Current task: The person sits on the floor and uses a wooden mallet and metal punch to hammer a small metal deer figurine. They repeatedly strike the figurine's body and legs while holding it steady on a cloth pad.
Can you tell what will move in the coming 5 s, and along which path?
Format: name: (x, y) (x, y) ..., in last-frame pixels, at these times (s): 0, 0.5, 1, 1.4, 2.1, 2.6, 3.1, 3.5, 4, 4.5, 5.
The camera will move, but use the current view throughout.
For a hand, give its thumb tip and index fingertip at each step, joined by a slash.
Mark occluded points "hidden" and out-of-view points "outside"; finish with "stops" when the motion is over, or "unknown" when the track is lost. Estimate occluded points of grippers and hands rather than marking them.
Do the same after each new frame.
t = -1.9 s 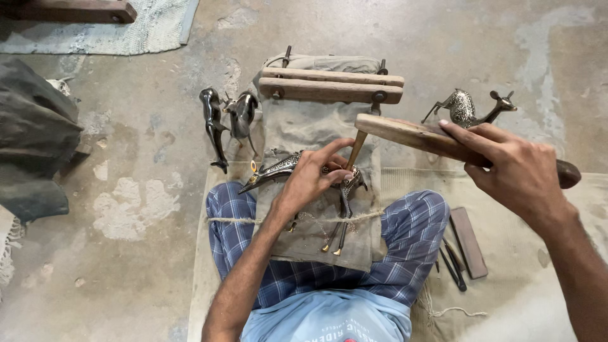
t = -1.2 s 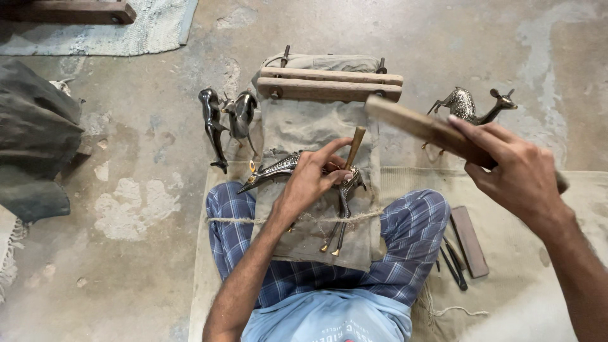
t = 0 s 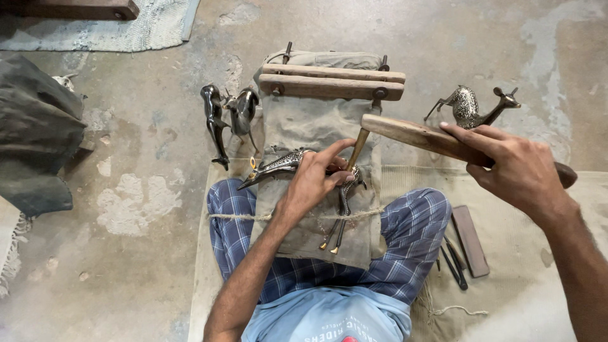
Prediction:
long wooden mallet stick: (462, 148) (460, 148) (458, 153) (456, 139) (453, 142) (452, 145) (454, 146) (458, 159) stops
metal punch: (358, 149) (359, 150) (358, 151) (358, 154) (361, 158) (362, 159) (362, 162) (362, 163) (363, 165) (363, 168) (364, 170)
left hand: (352, 175)/(357, 142) (351, 176)/(358, 143) (352, 179)/(356, 146) (351, 180)/(356, 147) (352, 185)/(360, 152) (353, 187)/(360, 152) (353, 188)/(361, 154) (352, 189)/(361, 156) (354, 192)/(361, 157) stops
right hand: (472, 171)/(453, 131) (465, 173)/(449, 133) (464, 177)/(447, 137) (459, 170)/(455, 120) (457, 172)/(457, 125) (455, 175)/(456, 126) (456, 181)/(458, 134) (465, 182)/(458, 142) (463, 184)/(458, 142) stops

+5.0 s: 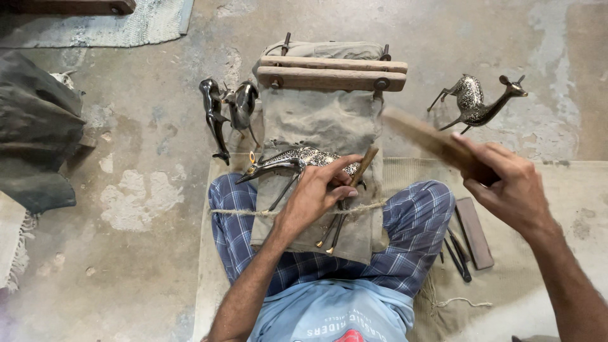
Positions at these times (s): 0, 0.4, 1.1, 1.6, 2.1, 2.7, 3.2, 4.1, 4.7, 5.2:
long wooden mallet stick: (460, 157) (458, 170) (461, 174) (463, 174) (467, 174) (452, 175) (452, 148) (475, 150) (474, 146) (472, 145)
metal punch: (363, 166) (363, 168) (364, 172) (365, 173) (365, 173) (344, 143) (363, 150) stops
left hand: (353, 192)/(360, 156) (353, 193)/(360, 159) (352, 197)/(362, 163) (353, 200)/(361, 163) (355, 202)/(362, 163) (346, 168)/(345, 133) (354, 172)/(363, 141) stops
right hand: (464, 181)/(459, 138) (465, 192)/(450, 151) (465, 197)/(454, 157) (467, 197)/(455, 157) (473, 197)/(456, 156) (378, 216)/(390, 201) (450, 182)/(465, 141) (483, 175)/(475, 128) (476, 179)/(471, 136) (472, 181)/(475, 136)

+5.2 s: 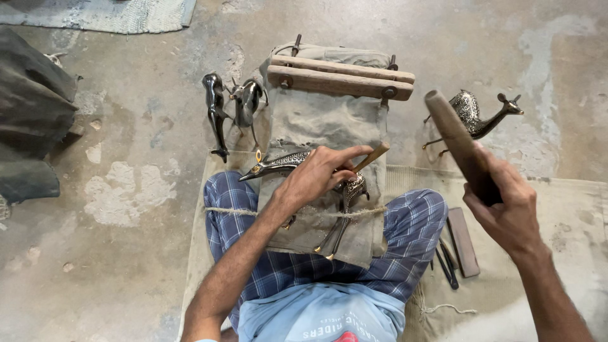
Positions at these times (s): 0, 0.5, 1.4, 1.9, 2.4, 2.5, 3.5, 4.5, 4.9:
long wooden mallet stick: (468, 159) (472, 163) (458, 171) (455, 169) (459, 167) (474, 160) (457, 166) (459, 165) (463, 153)
metal punch: (371, 159) (369, 160) (368, 160) (365, 161) (364, 161) (364, 162) (363, 163) (357, 161) (354, 162)
left hand: (355, 178)/(370, 149) (355, 177)/(369, 148) (352, 177)/(368, 147) (350, 179)/(367, 147) (348, 179)/(362, 149) (348, 179)/(363, 150) (346, 180)/(363, 152) (342, 180)/(357, 149) (342, 180)/(355, 150)
right hand: (465, 193)/(472, 151) (465, 196)/(471, 155) (464, 192)/(470, 156) (465, 191)/(469, 154) (472, 191)/(477, 156) (470, 190)/(475, 156) (467, 186)/(461, 153) (470, 178)/(460, 146) (468, 176)/(461, 140)

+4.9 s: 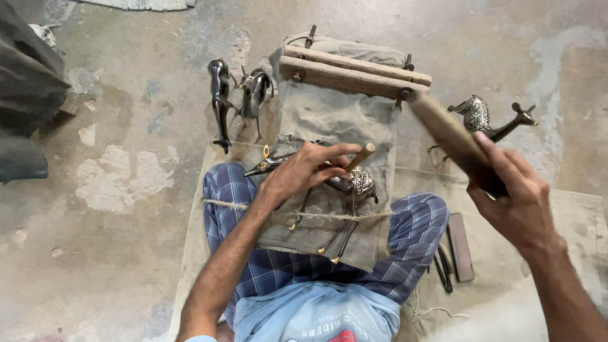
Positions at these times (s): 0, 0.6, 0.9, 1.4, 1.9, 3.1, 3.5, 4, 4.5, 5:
long wooden mallet stick: (470, 155) (466, 161) (463, 156) (461, 151) (458, 153) (457, 154) (460, 159) (457, 157) (453, 152) (444, 154)
metal punch: (359, 159) (356, 158) (354, 156) (352, 156) (351, 158) (349, 155) (350, 155) stops
right hand: (472, 178)/(470, 142) (469, 172)/(460, 145) (472, 174)/(467, 140) (469, 174)/(466, 134) (466, 174)/(463, 134) (466, 172)/(459, 138) (463, 173)/(455, 139) (458, 173)/(455, 136) (455, 176)/(456, 138) (449, 180)/(446, 143)

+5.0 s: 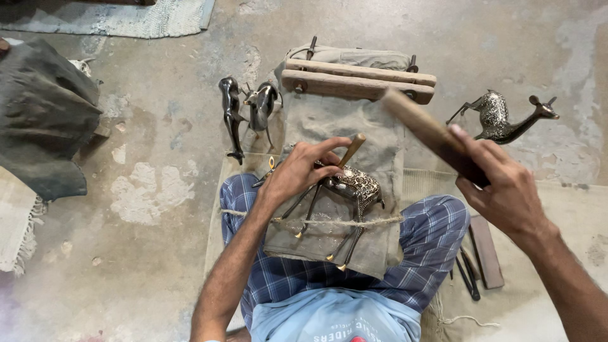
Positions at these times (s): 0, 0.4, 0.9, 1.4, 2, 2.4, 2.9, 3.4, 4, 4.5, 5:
long wooden mallet stick: (451, 150) (452, 157) (448, 153) (452, 155) (450, 136) (449, 130) (445, 115) (436, 100) (443, 111) (430, 99) (414, 85)
metal punch: (350, 152) (352, 150) (351, 149) (351, 146) (347, 143) (341, 141) (338, 139) (332, 136) (330, 136) (326, 135) (322, 137)
left hand: (342, 171)/(352, 141) (344, 172)/(354, 139) (344, 171)/(352, 139) (344, 168)/(352, 135) (340, 165)/(348, 133) (342, 167)/(340, 131) (338, 165)/(335, 129) (336, 162)/(327, 127) (336, 161)/(327, 130) (333, 162)/(324, 131) (330, 162)/(318, 133)
right hand: (460, 177)/(451, 138) (457, 176)/(451, 133) (452, 176)/(448, 131) (456, 173)/(443, 133) (450, 163)/(441, 120) (449, 153)/(442, 108) (455, 148)/(440, 104) (446, 133)/(431, 83) (452, 125)/(420, 88) (445, 120)/(411, 84) (425, 103)/(394, 78)

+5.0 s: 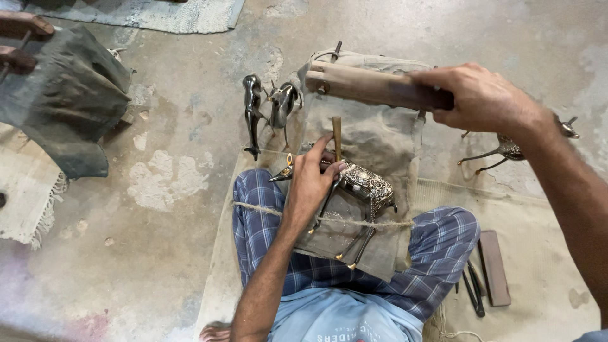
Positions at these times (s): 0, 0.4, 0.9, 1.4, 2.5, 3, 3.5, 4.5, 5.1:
long wooden mallet stick: (432, 96) (433, 95) (446, 95) (460, 112) (451, 110) (463, 120) (463, 126) (461, 131) (447, 125)
right hand: (441, 114)/(413, 87) (443, 113)/(416, 77) (446, 118)/(428, 77) (466, 128)/(435, 93) (461, 140)/(439, 93) (471, 141)/(443, 102) (466, 145)/(436, 104) (466, 149)/(432, 111) (462, 156)/(438, 111)

